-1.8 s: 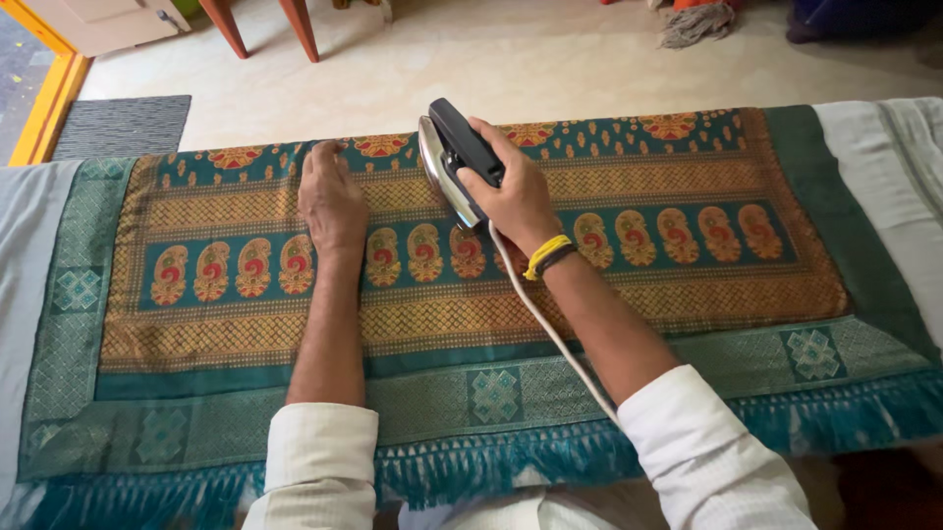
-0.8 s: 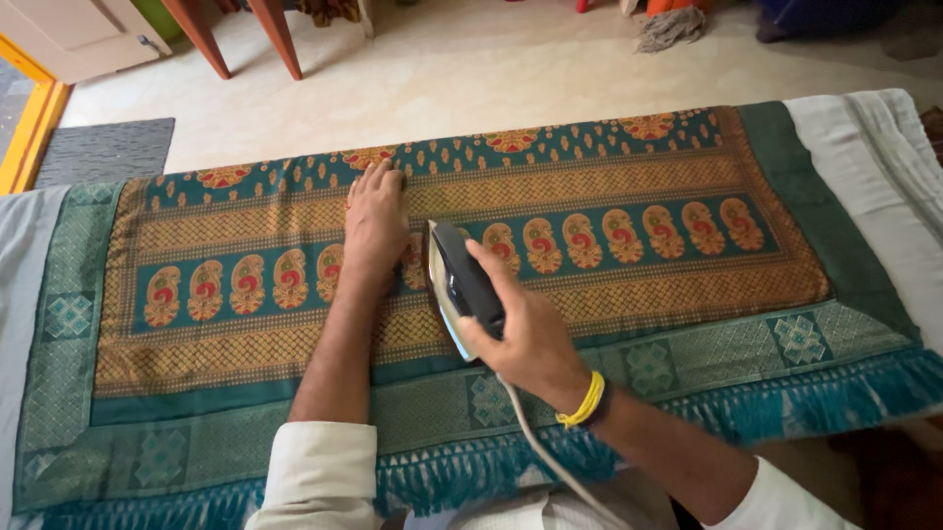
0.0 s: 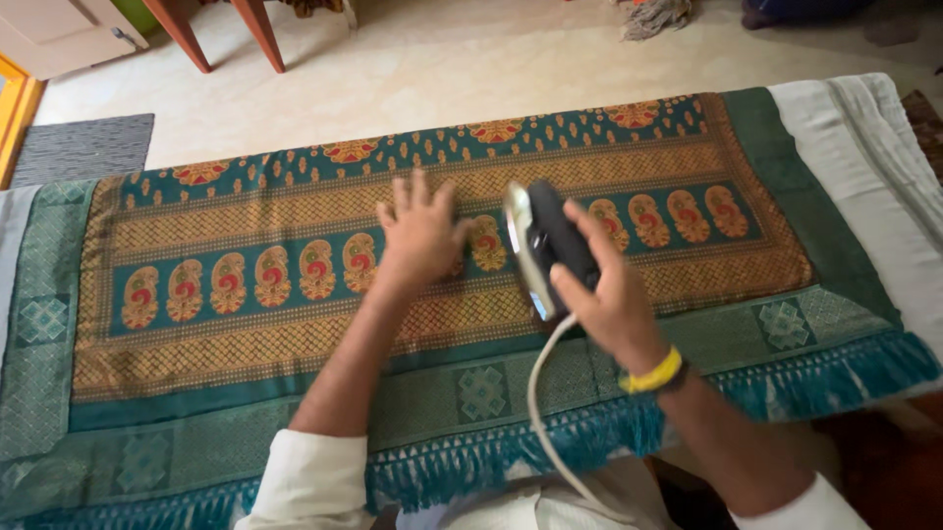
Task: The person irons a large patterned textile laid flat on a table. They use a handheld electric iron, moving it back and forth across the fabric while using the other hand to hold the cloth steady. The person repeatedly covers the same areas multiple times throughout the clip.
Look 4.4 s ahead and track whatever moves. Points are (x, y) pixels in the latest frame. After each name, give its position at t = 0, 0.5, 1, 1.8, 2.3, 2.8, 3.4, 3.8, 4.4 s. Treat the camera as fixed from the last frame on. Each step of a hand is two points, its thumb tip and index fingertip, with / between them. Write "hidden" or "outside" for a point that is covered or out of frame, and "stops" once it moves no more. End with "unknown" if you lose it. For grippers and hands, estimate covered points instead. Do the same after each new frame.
black and chrome electric iron: (544, 249) (593, 271) (655, 248) (824, 260) (820, 258) (788, 211) (713, 155) (695, 122) (535, 134)
left hand: (471, 224)/(449, 184) (518, 237)/(500, 194) (563, 277)/(566, 228) (656, 258)/(643, 203) (662, 258)/(643, 202) (662, 256)/(642, 200) (530, 169)/(500, 125) (497, 162)/(465, 123) (452, 161)/(432, 128)
right hand: (559, 275)/(574, 206) (607, 296)/(620, 226) (670, 272)/(686, 209) (838, 276)/(882, 226) (834, 269)/(882, 245) (810, 224)/(838, 200) (742, 165)/(757, 136) (717, 120)/(735, 96) (540, 137)/(556, 100)

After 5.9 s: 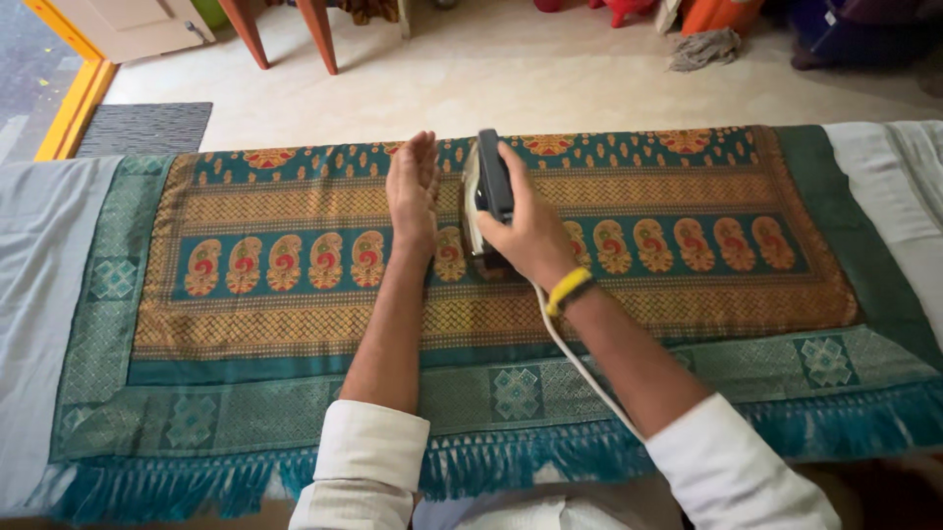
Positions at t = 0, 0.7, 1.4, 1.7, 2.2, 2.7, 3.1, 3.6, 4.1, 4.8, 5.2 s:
black and chrome electric iron: (488, 199) (467, 152) (544, 207) (545, 217) (621, 185) (654, 326) (660, 164) (696, 315) (712, 164) (762, 161) (802, 267)
left hand: (405, 154)/(421, 136) (375, 162)/(403, 137) (466, 182)/(467, 154) (464, 194)/(469, 161) (522, 216)/(522, 185) (529, 227)/(518, 185) (560, 237)/(553, 191) (566, 242)/(550, 191) (582, 260)/(578, 206) (582, 258)/(578, 205) (592, 270)/(580, 202)
right hand: (479, 214)/(503, 137) (470, 166)/(482, 95) (550, 222)/(567, 162) (559, 238)/(569, 176) (629, 196)/(649, 139) (670, 352)/(684, 282) (665, 172)/(689, 115) (719, 343)/(734, 278) (721, 170)/(747, 116) (771, 165)/(804, 114) (826, 289)/(847, 233)

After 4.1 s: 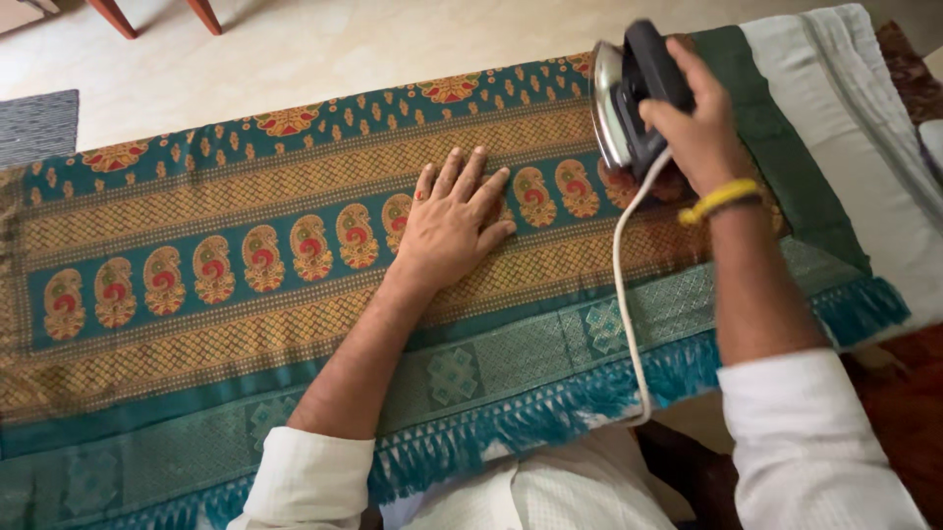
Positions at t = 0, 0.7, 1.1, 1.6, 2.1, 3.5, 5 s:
black and chrome electric iron: (637, 100) (688, 90) (736, 200) (716, 53) (754, 71) (800, 151) (546, 341)
left hand: (513, 225)/(501, 167) (513, 224)/(502, 165) (525, 235)/(503, 162) (527, 244)/(518, 175) (532, 240)/(522, 171) (539, 235)/(530, 168) (448, 182)/(420, 131)
right hand: (645, 107)/(667, 41) (696, 93)/(726, 31) (759, 221)/(777, 158) (723, 52)/outside (766, 77)/(794, 24) (834, 169)/(863, 107) (582, 377)/(577, 297)

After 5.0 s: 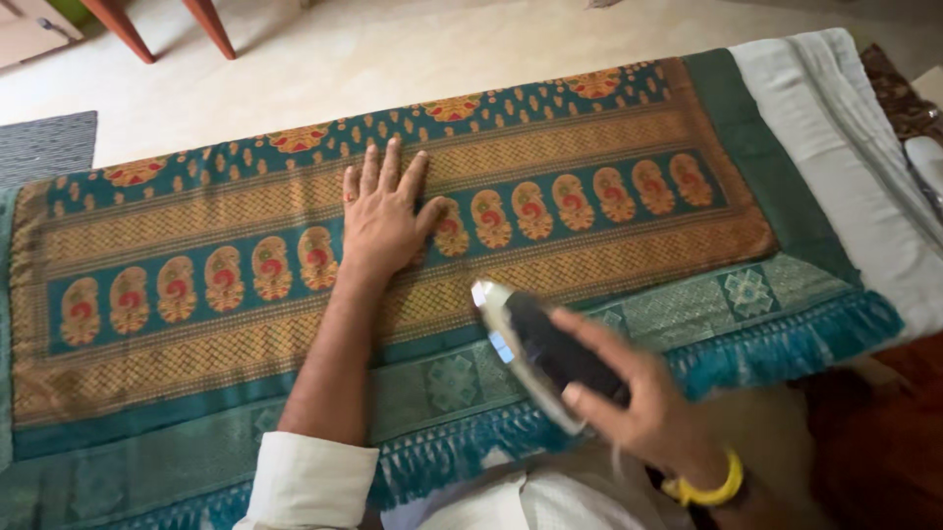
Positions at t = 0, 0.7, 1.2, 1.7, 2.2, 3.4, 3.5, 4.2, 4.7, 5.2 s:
black and chrome electric iron: (539, 353) (449, 390) (354, 360) (385, 258) (363, 230) (264, 202) (258, 196) (171, 329) (285, 346) (31, 382)
left hand: (445, 201)/(418, 152) (406, 209)/(379, 165) (372, 332)/(320, 301) (380, 230)/(358, 219) (357, 210)/(329, 180) (249, 168)/(209, 136) (244, 165)/(201, 135) (141, 311)/(109, 282) (290, 331)/(240, 277) (8, 351)/outside
right hand: (574, 388)/(568, 311) (476, 420)/(462, 340) (400, 357)/(388, 314) (452, 299)/(439, 267) (420, 250)/(410, 204) (415, 250)/(409, 203) (413, 249)/(407, 203) (412, 251)/(404, 202) (339, 279)/(320, 237) (340, 279)/(320, 238)

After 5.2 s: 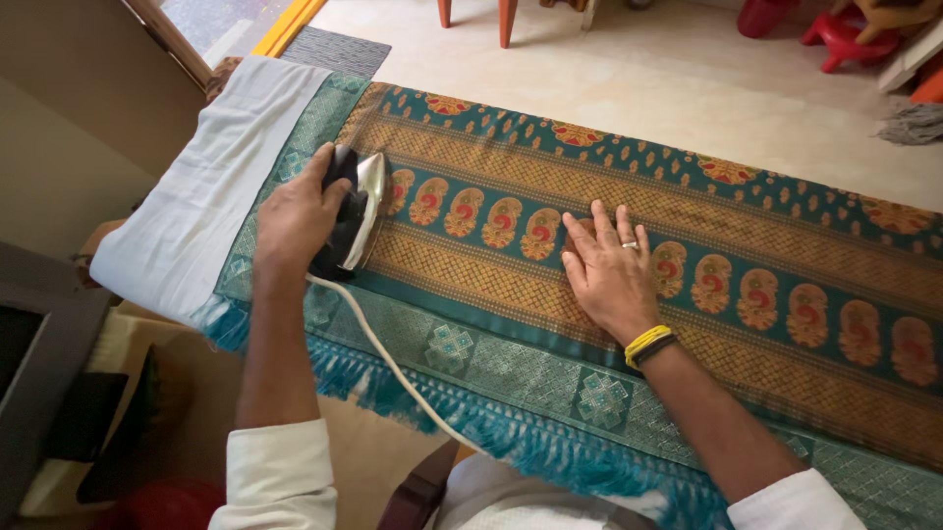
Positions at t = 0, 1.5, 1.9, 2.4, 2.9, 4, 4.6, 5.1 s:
black and chrome electric iron: (345, 211) (384, 113) (493, 152) (385, 106) (365, 105) (355, 94) (307, 176) (322, 163)
left hand: (349, 182)/(327, 139) (381, 81)/(358, 50) (498, 118)/(496, 87) (384, 68)/(365, 41) (358, 65)/(327, 43) (353, 58)/(335, 23) (304, 152)/(284, 113) (317, 142)/(299, 99)
right hand: (565, 254)/(567, 212) (544, 221)/(556, 180) (541, 216)/(562, 173) (627, 203)/(653, 167) (509, 243)/(514, 196) (519, 242)/(521, 193) (514, 240)/(516, 191) (521, 241)/(522, 196)

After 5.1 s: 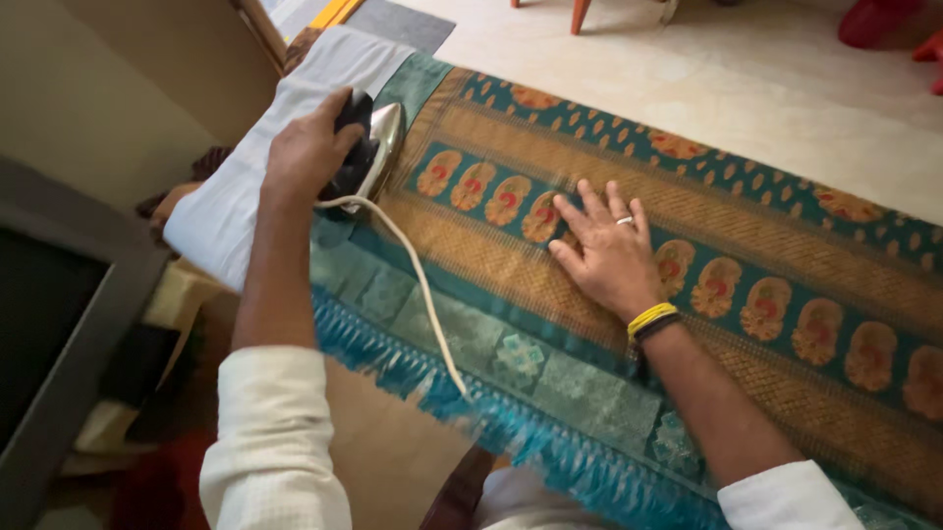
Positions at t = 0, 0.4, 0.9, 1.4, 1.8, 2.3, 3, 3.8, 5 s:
black and chrome electric iron: (362, 152) (315, 215) (317, 245) (406, 228) (400, 315) (415, 258) (429, 260) (547, 302) (514, 375)
left hand: (359, 131)/(345, 88) (310, 193)/(296, 152) (312, 220)/(297, 180) (403, 208)/(390, 161) (404, 296)/(385, 245) (414, 239)/(395, 195) (427, 231)/(396, 187) (529, 255)/(526, 255) (439, 247)/(455, 227)
right hand: (553, 246)/(559, 199) (548, 246)/(554, 198) (549, 245)/(553, 198) (544, 246)/(549, 200) (538, 246)/(544, 199) (536, 246)/(542, 200) (558, 289)/(550, 238) (620, 301)/(623, 262) (475, 454)/(487, 371)

